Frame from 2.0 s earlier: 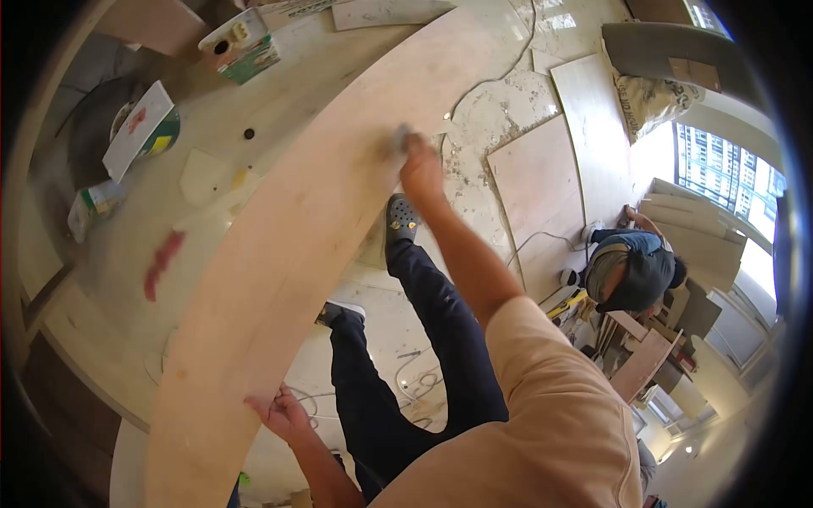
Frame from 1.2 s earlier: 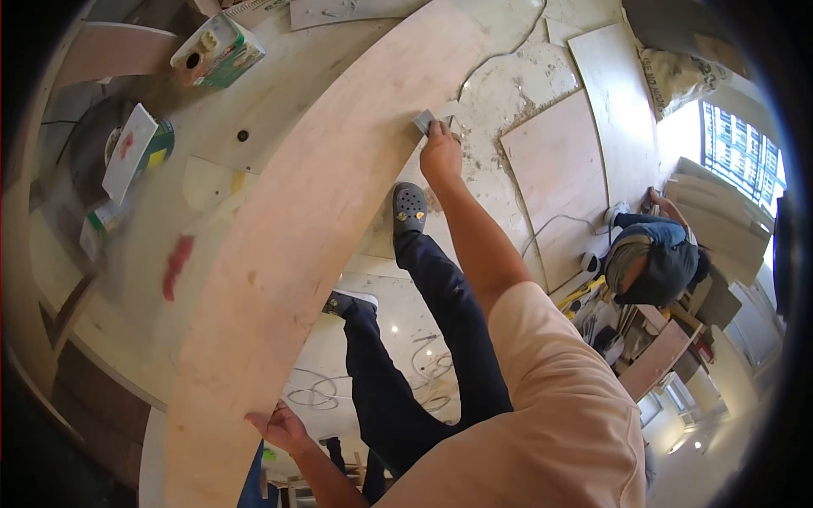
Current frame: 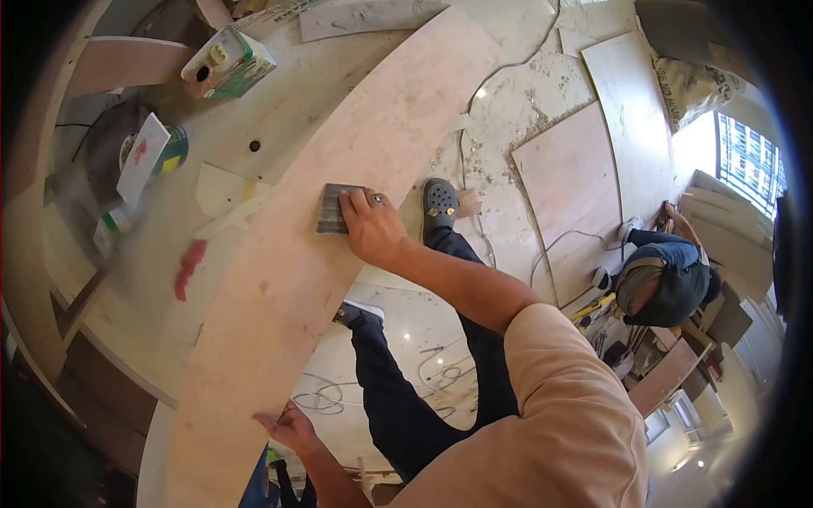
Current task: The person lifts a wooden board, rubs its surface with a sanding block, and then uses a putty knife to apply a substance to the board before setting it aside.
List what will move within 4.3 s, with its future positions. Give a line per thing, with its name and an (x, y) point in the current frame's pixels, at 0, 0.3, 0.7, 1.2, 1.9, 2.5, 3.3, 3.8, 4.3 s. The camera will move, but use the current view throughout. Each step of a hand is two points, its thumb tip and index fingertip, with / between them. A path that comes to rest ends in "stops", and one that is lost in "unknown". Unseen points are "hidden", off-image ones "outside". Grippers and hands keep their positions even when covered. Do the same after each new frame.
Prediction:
long plywood board: (299, 241) (309, 236) (316, 226) (320, 226) (330, 207) (338, 192) (342, 180) (347, 180) (352, 185)
flat gray putty knife: (338, 208) (349, 205) (392, 131) (423, 80) (406, 51) (487, 84) (489, 58) (490, 27) (447, 18)
left hand: (255, 417)/(254, 400) (255, 416)/(255, 400) (256, 418)/(255, 401) (257, 416)/(258, 401) (279, 380)/(286, 362) (293, 343)/(297, 328) (294, 342)/(296, 330) (295, 336)/(305, 319) (292, 352)/(303, 334)
right hand: (352, 220)/(343, 196) (356, 224)/(348, 203) (403, 140)/(405, 130) (420, 84)/(423, 82) (420, 51)/(419, 48) (479, 96)/(478, 89) (486, 63)/(483, 61) (484, 36)/(481, 33) (457, 22)/(453, 17)

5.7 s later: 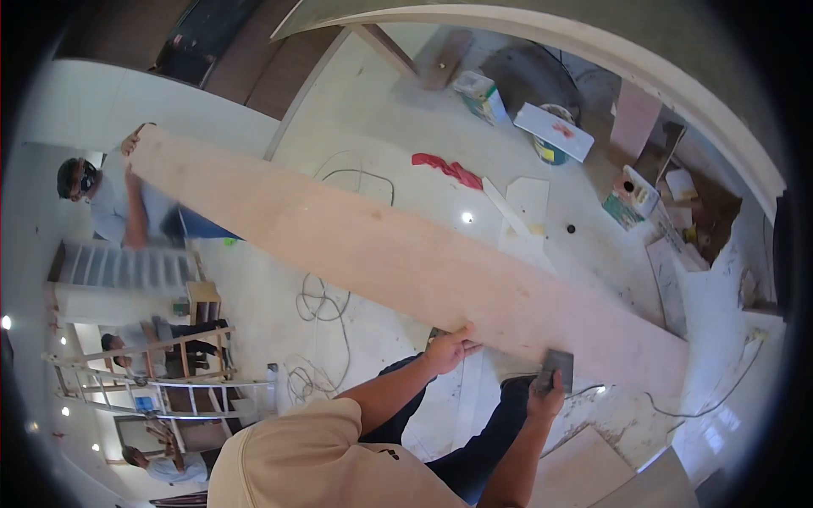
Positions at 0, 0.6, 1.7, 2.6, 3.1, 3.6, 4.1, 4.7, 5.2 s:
long plywood board: (387, 258) (524, 272) (369, 169) (242, 128) (229, 122) (232, 121) (233, 129) (231, 143) (256, 145)
flat gray putty knife: (556, 371) (581, 425) (591, 395) (242, 129) (180, 104) (138, 98) (148, 124) (201, 119) (221, 133)
left hand: (471, 323)/(478, 321) (526, 262)/(516, 265) (398, 264)/(396, 267) (196, 165)/(215, 160) (189, 156)/(199, 152) (193, 158)/(203, 156) (201, 160)/(207, 157) (190, 168)/(203, 156) (189, 164)/(208, 154)
right hand: (555, 372)/(554, 365) (579, 425)/(582, 419) (586, 399)/(600, 392) (233, 128)/(250, 121) (174, 102)/(183, 94) (137, 102)/(138, 96) (145, 126)/(147, 121) (199, 120)/(204, 115) (225, 138)/(229, 127)

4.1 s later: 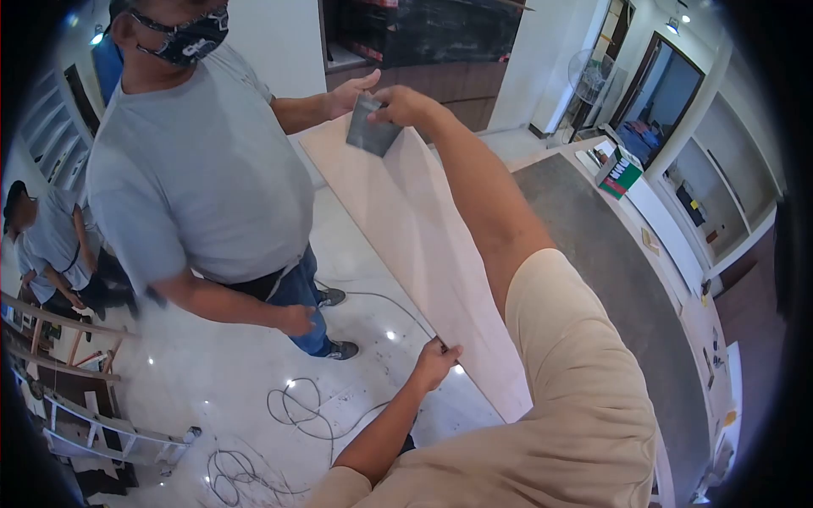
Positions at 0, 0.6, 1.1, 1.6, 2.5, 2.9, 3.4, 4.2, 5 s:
long plywood board: (442, 273) (462, 314) (505, 358) (505, 371) (508, 407) (525, 427) (547, 448) (560, 464) (570, 472)
flat gray putty knife: (373, 126) (512, 307) (478, 313) (517, 365) (553, 432) (547, 462) (561, 467) (577, 458) outside
left hand: (460, 345)/(460, 340) (452, 353)/(461, 339) (430, 326)/(449, 325) (445, 334)/(451, 329) (444, 348)/(444, 345) (474, 397)/(475, 395) (511, 432)/(509, 432) (546, 462)/(540, 463) (551, 473)/(545, 476)
right hand: (372, 125)/(372, 114) (513, 308)/(515, 303) (481, 325)/(492, 316) (511, 372)/(520, 364) (547, 426)/(550, 425) (541, 459)/(547, 456) (554, 463)/(558, 461) (574, 462)/(578, 459) outside/(587, 507)

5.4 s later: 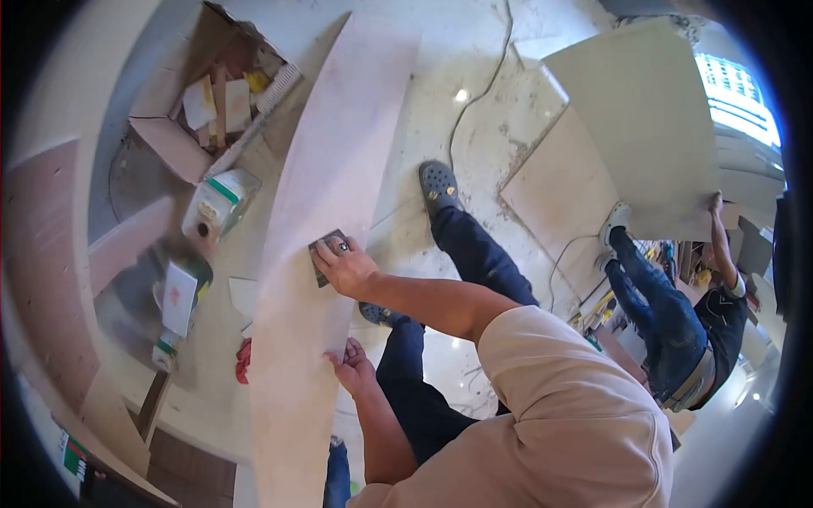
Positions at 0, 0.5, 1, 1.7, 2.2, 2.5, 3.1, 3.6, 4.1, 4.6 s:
long plywood board: (305, 286) (353, 223) (355, 238) (320, 263) outside hidden hidden hidden hidden hidden
flat gray putty knife: (328, 257) (361, 163) (375, 83) (473, 139) (555, 194) (405, 135) (444, 458) outside hidden (560, 279)
left hand: (322, 353)/(331, 341) (336, 383)/(343, 373) (336, 413)/(344, 402) (332, 406)/(338, 391) (345, 419)/(351, 402) outside (465, 496)/(455, 489) outside/(451, 506) (517, 465)/(512, 459) outside
right hand: (334, 263)/(321, 245) (370, 164)/(360, 149) (373, 93)/(372, 87) (476, 149)/(472, 133) (507, 208)/(506, 196) (392, 176)/(385, 162) (465, 462)/(458, 441) outside unknown

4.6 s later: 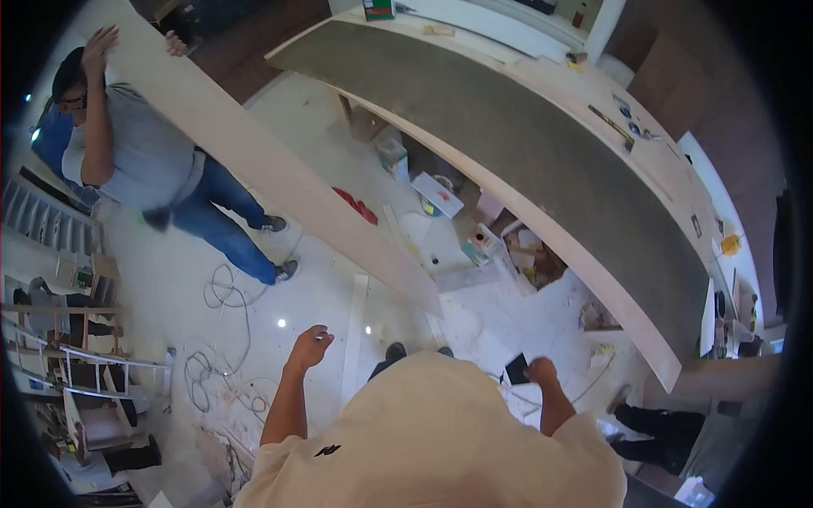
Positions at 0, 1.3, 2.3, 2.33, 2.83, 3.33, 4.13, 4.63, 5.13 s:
flat gray putty knife: (517, 370) (421, 208) (269, 104) (267, 97) (320, 3) outside outside outside hidden
left hand: (331, 337)/(325, 330) (314, 385)/(328, 399) (233, 201)/(231, 201) (236, 208)/(235, 208) (213, 186)/(214, 188) (222, 140)/(223, 140) (238, 55)/(238, 55) (303, 29)/(318, 27) (288, 41)/(286, 57)
right hand: (524, 369)/(533, 368) (434, 206)/(440, 202) (278, 103)/(283, 106) (276, 96)/(280, 99) (327, 8)/(327, 9) outside outside/(362, 3) (318, 40)/(321, 41) (291, 62)/(309, 68)

